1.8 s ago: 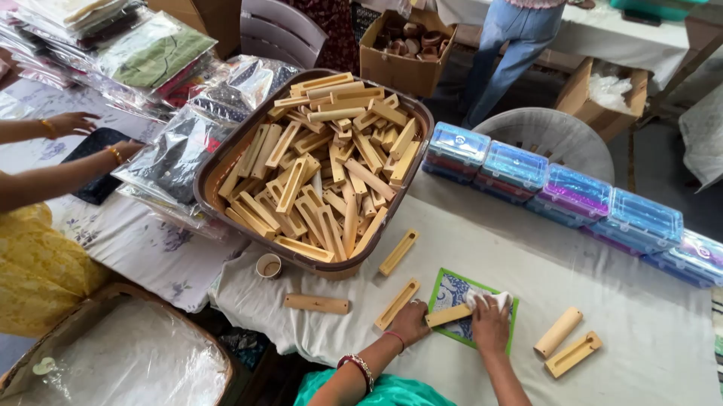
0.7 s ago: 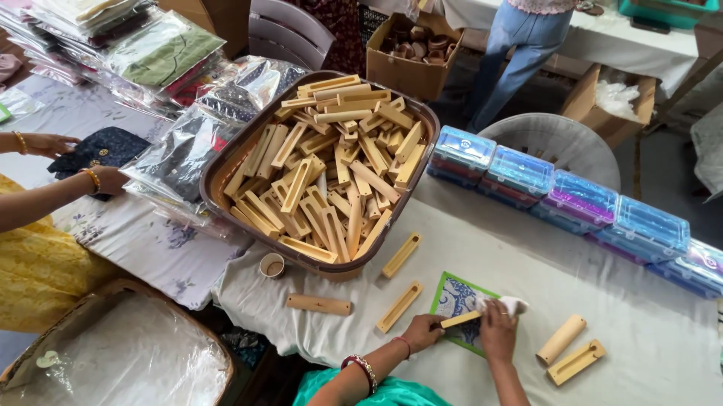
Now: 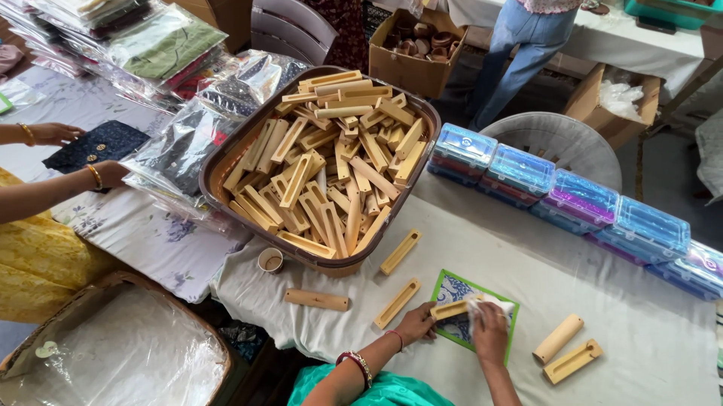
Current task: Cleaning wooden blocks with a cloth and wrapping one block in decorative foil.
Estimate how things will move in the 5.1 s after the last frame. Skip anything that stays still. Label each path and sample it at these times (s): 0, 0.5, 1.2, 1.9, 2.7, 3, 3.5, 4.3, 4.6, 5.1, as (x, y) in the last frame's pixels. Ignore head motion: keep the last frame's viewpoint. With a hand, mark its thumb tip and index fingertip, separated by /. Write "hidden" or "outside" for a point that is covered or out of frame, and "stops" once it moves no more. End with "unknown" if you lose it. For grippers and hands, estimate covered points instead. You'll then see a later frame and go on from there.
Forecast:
white cloth: (490, 307) (462, 311) (480, 302) (458, 305) (456, 306) (506, 300) (459, 308) (466, 308) (479, 301) (466, 311)
right hand: (477, 312)/(478, 303) (447, 326)/(445, 313) (462, 316)/(459, 304) (442, 319)/(439, 302) (441, 324)/(437, 306) (484, 305)/(485, 296) (443, 326)/(439, 305) (453, 321)/(448, 308) (462, 309)/(460, 295) (448, 323)/(448, 311)

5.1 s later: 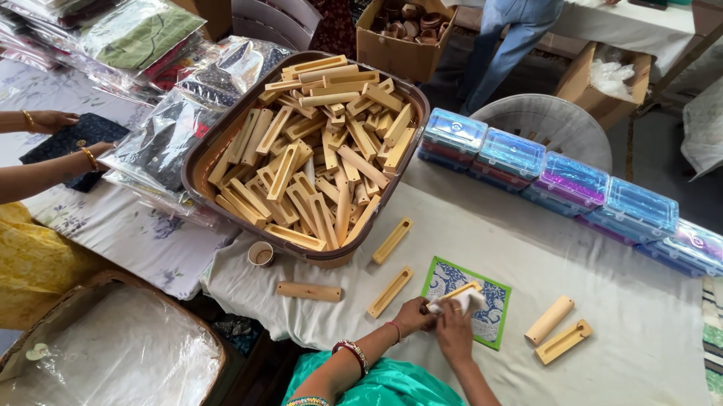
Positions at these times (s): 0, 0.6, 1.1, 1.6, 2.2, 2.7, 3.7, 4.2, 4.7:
white cloth: (461, 301) (483, 299) (480, 298) (479, 288) (457, 310) (482, 282) (477, 282) (463, 292) (469, 285)
slotted wooden block: (456, 294) (451, 299) (456, 294) (447, 302) (451, 291) (444, 298) (438, 298) (455, 290) (457, 290)
left hand: (437, 316)/(434, 308) (435, 316)/(432, 306) (440, 304)/(440, 315) (433, 310)/(434, 320) (426, 299)/(432, 321) (429, 298)/(434, 320) (418, 301)/(425, 322) (441, 306)/(436, 305) (453, 299)/(452, 288)
right hand: (443, 314)/(443, 302) (457, 302)/(461, 289) (466, 302)/(467, 290) (465, 285)/(472, 274) (435, 325)/(437, 309) (467, 289)/(467, 276) (467, 285)/(466, 274) (449, 298)/(450, 287) (466, 287)/(463, 280)

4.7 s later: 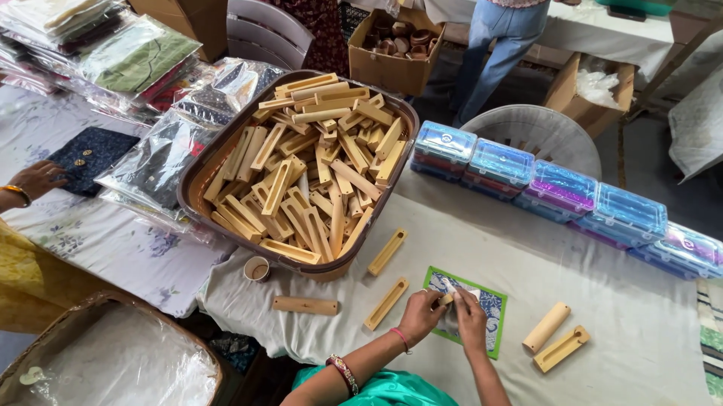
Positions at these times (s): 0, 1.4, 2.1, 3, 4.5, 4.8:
white cloth: (461, 293) (451, 304) (441, 297) (469, 343) (486, 360) (488, 370)
slotted wooden block: (448, 298) (447, 301) (432, 297) (450, 293) (471, 285) (471, 285)
slotted wooden block: (386, 303) (386, 303) (386, 303) (386, 303) (456, 315) (469, 314)
left hand: (445, 307)/(444, 297) (438, 313)/(439, 290) (422, 305)/(427, 281) (434, 302)/(431, 293) (443, 327)/(442, 308) (442, 335)/(446, 306)
right hand: (458, 295)/(455, 288) (456, 303)/(454, 299) (440, 303)/(439, 293) (476, 337)/(480, 329) (480, 356)/(486, 343) (486, 376)/(492, 359)

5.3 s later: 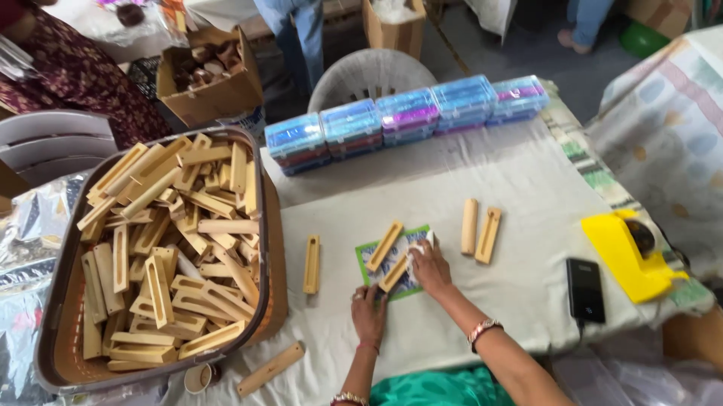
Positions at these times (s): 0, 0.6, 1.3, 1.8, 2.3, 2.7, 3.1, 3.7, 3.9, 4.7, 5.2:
white cloth: (420, 250) (405, 276) (400, 285) (421, 249) (424, 267) (404, 280) (413, 244) (404, 285) (399, 283) (396, 276) (403, 270)
slotted wooden block: (396, 271) (401, 273) (404, 267) (395, 273) (397, 270) (398, 268) (395, 277) (390, 268) (391, 269) (386, 268) (379, 273)
left hand: (388, 299)/(376, 287) (389, 303)/(378, 287) (387, 304)/(379, 289) (387, 298)/(376, 289) (390, 296)/(376, 288) (388, 297)/(392, 304) (387, 295)/(392, 304) (371, 292)/(389, 300) (372, 293)/(389, 302) (367, 291)/(383, 307) (363, 291)/(372, 306)
right hand: (413, 260)/(411, 252) (396, 294)/(391, 291) (397, 296)/(390, 289) (418, 273)/(409, 243) (418, 293)/(406, 277) (407, 307)/(389, 291) (417, 259)/(401, 243) (404, 311)/(391, 297) (397, 310)/(385, 292) (393, 296)/(380, 282) (397, 295)/(380, 277)

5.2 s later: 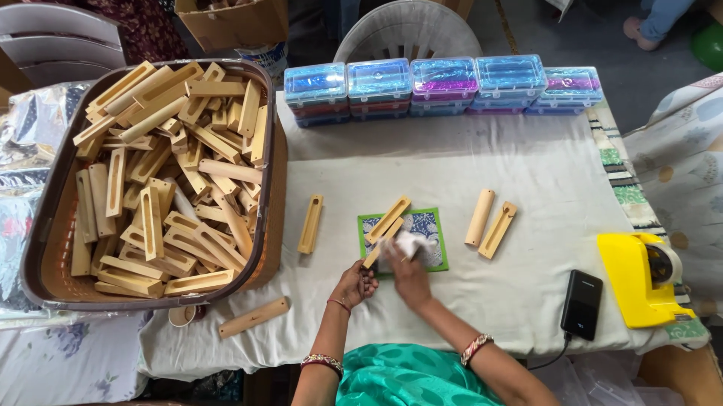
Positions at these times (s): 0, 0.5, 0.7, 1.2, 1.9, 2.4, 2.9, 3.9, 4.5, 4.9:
white cloth: (409, 245) (419, 264) (417, 255) (424, 220) (448, 241) (417, 250) (436, 248) (407, 253) (412, 252) (440, 238)
slotted wooden block: (383, 242) (394, 247) (394, 246) (392, 254) (393, 256) (397, 262) (402, 262) (398, 262) (389, 271) (393, 266)
left hand: (362, 256)/(369, 273) (375, 260)/(385, 273) (382, 266)/(387, 273) (386, 272)/(388, 272) (381, 274)/(375, 264) (394, 272)/(386, 256) (396, 273)/(392, 256) (411, 275)/(406, 254) (390, 281)/(388, 271) (383, 281)/(380, 265)
right hand: (398, 268)/(385, 248) (421, 280)/(412, 268) (416, 265)/(408, 251) (403, 228)/(406, 219) (424, 259)/(429, 242) (401, 272)/(397, 259) (421, 268)/(410, 259) (404, 251)/(409, 249) (389, 268)/(392, 261) (416, 246)/(416, 240)

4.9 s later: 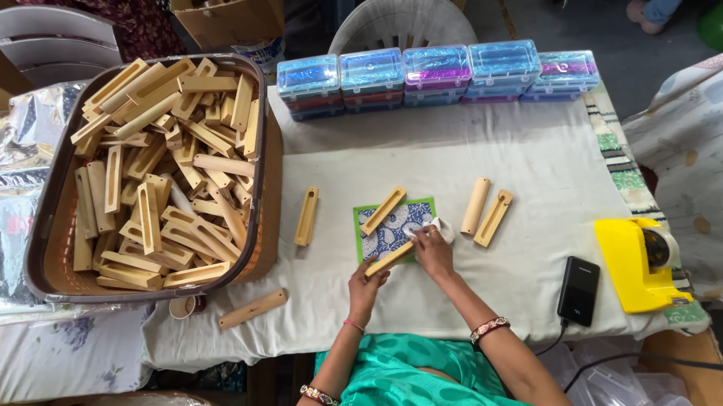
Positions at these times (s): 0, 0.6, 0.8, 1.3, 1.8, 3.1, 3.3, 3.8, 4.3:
white cloth: (436, 230) (428, 224) (422, 233) (430, 228) (387, 248) (417, 228) (419, 227) (425, 242) (402, 249)
right hand: (412, 237)/(412, 232) (403, 244)/(400, 237) (396, 253)/(398, 243) (405, 252)/(402, 238) (376, 277)/(365, 267) (398, 238)/(399, 227) (400, 234)/(401, 225) (420, 234)/(425, 231) (389, 265)/(386, 253)

